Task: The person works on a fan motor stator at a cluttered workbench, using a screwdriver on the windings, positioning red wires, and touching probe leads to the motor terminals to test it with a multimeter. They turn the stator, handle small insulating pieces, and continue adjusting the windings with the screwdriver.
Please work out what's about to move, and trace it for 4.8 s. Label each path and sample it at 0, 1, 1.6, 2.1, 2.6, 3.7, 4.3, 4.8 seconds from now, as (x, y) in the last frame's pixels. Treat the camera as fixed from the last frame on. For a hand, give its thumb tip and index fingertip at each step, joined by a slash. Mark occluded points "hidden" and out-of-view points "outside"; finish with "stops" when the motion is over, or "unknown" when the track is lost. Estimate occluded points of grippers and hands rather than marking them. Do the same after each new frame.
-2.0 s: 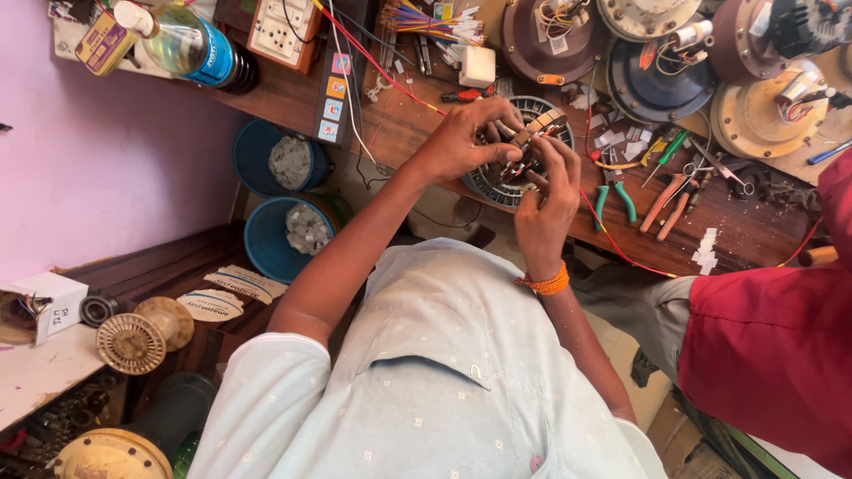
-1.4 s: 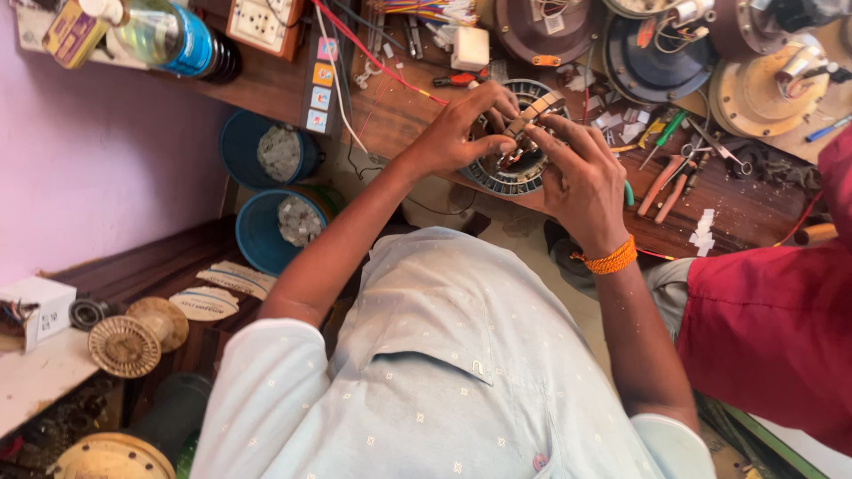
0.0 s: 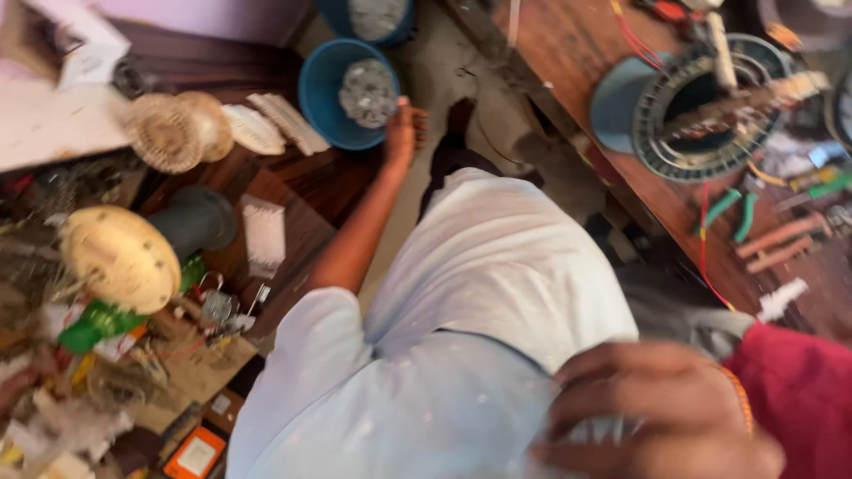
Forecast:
bunch of white insulating pieces: hidden hidden hidden outside (369, 69) hidden hidden hidden
left hand: (403, 84)/(429, 108) (388, 219)/(381, 224) unknown
right hand: (606, 445)/(636, 429) (377, 10)/(370, 11) (352, 3)/outside (373, 2)/outside (375, 83)/(368, 77) outside outside outside

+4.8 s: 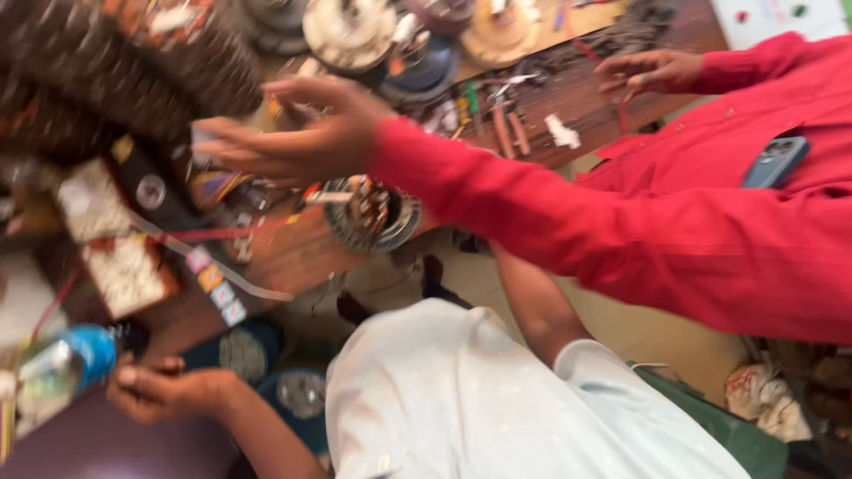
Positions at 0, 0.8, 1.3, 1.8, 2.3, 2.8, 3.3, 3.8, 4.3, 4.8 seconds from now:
small white insulating piece: hidden hidden hidden hidden (436, 197) (435, 257) (414, 250) (423, 265) (417, 252) (433, 226)
left hand: (111, 375)/(126, 361) (163, 303)/(179, 298) (170, 294)/(188, 290) (167, 295)/(190, 292) (401, 264)/(403, 250) (423, 265)/(423, 258) (408, 253)/(406, 255) (419, 275)/(422, 265) (414, 257)/(409, 257) (419, 237)/(415, 239)
right hand: (310, 162)/(283, 132) (420, 157)/(426, 146) (420, 164)/(421, 156) (440, 155)/(435, 144) (447, 199)/(441, 194) (441, 260)/(443, 252) (424, 247)/(426, 236) (425, 260)/(426, 258) (435, 263)/(435, 252) (439, 226)/(439, 224)

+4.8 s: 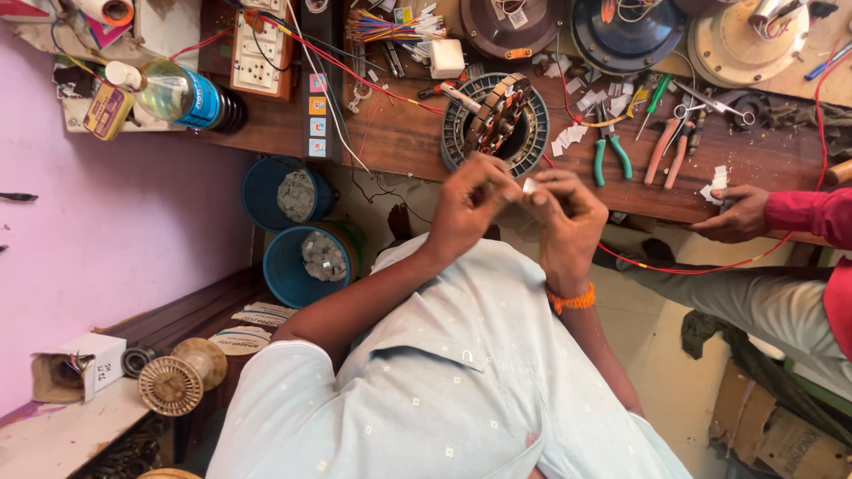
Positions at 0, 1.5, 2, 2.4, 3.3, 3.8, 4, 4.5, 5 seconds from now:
small white insulating piece: (530, 186) (502, 103) hidden hidden hidden hidden hidden hidden hidden
small white insulating piece: hidden hidden hidden hidden hidden hidden (574, 126) (534, 199) (502, 211)
left hand: (510, 187)/(505, 187) (487, 130)/(492, 90) (495, 128)/(496, 87) (514, 108)/(491, 89) (493, 99)/(471, 99) (495, 104)/(476, 83) (479, 109)/(468, 97) (512, 227)/(523, 199) (504, 219)/(491, 212)
right hand: (536, 189)/(536, 188) (501, 111)/(508, 110) (508, 108)/(511, 103) (527, 161)/(525, 145) (589, 154)/(589, 150) (565, 124)/(580, 117) (566, 128)/(581, 121) (543, 196)/(539, 188) (507, 216)/(510, 205)

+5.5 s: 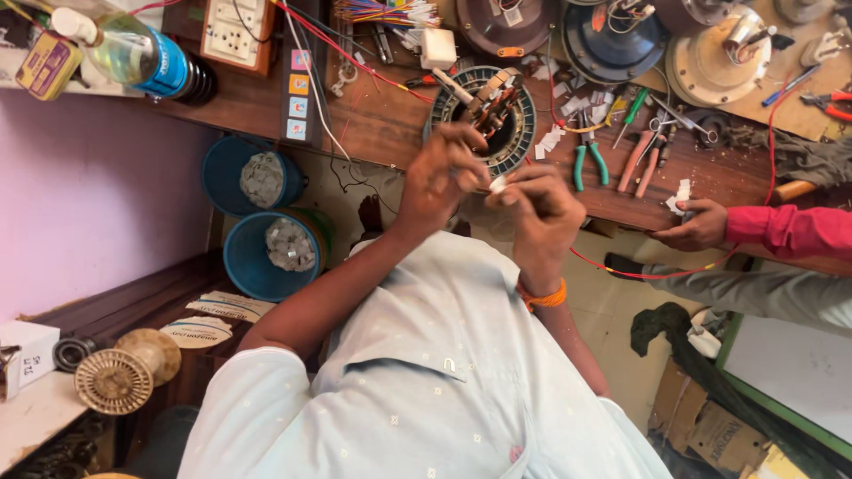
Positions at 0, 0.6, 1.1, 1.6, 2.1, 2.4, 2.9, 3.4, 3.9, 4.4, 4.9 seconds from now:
copper-wound fan stator: (489, 104) (481, 111) (482, 112) (482, 124) (481, 123) (477, 120) (484, 121) (481, 123) (471, 123) stops
small white insulating piece: (498, 185) (576, 167) (575, 174) (489, 127) (485, 118) hidden hidden hidden hidden hidden hidden
left hand: (475, 175)/(476, 166) (463, 144)/(463, 101) (460, 137)/(459, 99) (459, 142)/(465, 104) (465, 147)/(471, 104) (466, 147)/(473, 105) (488, 133)/(472, 102) (480, 112)/(461, 92) (461, 111)/(441, 107) (456, 111)/(438, 99) (457, 104)/(449, 80)
right hand: (506, 191)/(511, 189) (580, 176)/(580, 178) (575, 180)/(575, 184) (492, 131)/(498, 133) (485, 121)/(491, 126) (485, 119)/(491, 117) (514, 125)/(503, 111) (573, 145)/(557, 144) (593, 206)/(578, 202) (604, 189)/(589, 186) (617, 189)/(598, 188)

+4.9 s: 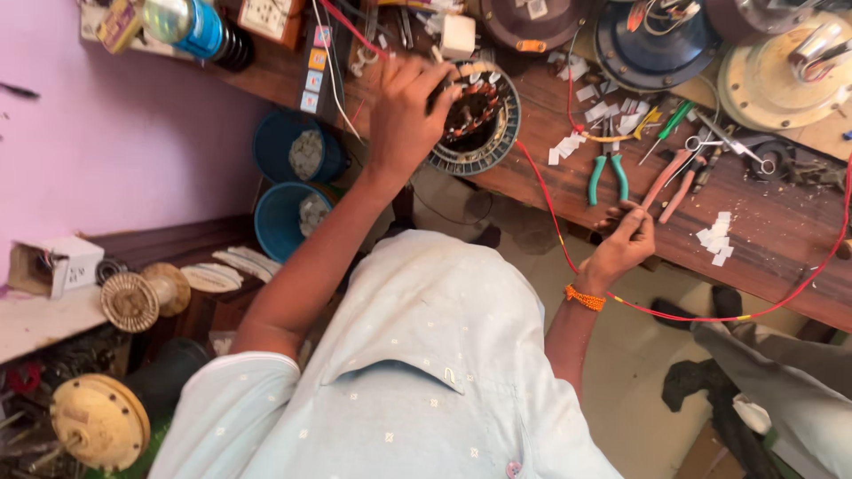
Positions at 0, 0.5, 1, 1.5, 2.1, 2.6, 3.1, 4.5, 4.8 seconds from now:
copper-wound fan stator: (469, 106) (469, 103) (465, 109) (478, 109) (479, 109) (477, 111) (486, 112) (472, 112) (472, 110)
green-handled screwdriver: (668, 128) (668, 128) (668, 128) (681, 119) (631, 224) (530, 189) (532, 221) (484, 166) (486, 170)
left hand: (456, 90)/(450, 65) (463, 92)/(449, 74) (461, 111)/(451, 82) (438, 126)/(439, 103) (448, 145)/(446, 104) (462, 147)/(450, 100) (468, 146)/(455, 96) (447, 142)/(441, 112) (453, 135)/(440, 113)
right hand: (639, 209)/(619, 206) (654, 212)/(631, 207) (639, 180)/(621, 185) (676, 116)/(704, 116) (649, 219)/(640, 214) (520, 172)/(514, 177) (551, 196)/(536, 199) (471, 147)/(475, 146) (472, 149)/(472, 150)

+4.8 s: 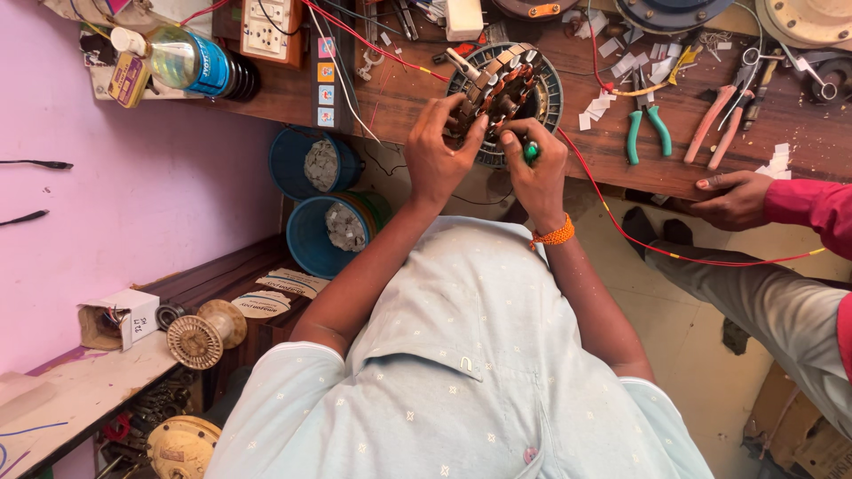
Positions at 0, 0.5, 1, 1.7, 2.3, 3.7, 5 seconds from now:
copper-wound fan stator: (499, 89) (500, 90) (495, 90) (496, 90) (503, 90) (499, 89) (484, 117)
green-handled screwdriver: (528, 149) (580, 174) (577, 200) (560, 234) (584, 147) (541, 127) (550, 170)
left hand: (483, 119)/(466, 99) (480, 110)/(465, 90) (478, 111)/(466, 91) (469, 125)/(459, 92) (475, 121)/(466, 95) (476, 127)/(459, 99) (468, 132)/(447, 124)
right hand: (505, 130)/(505, 131) (558, 163)/(555, 159) (558, 183)/(552, 179) (575, 218)/(552, 222) (587, 148)/(575, 134) (509, 117)/(527, 110) (512, 159)/(530, 155)

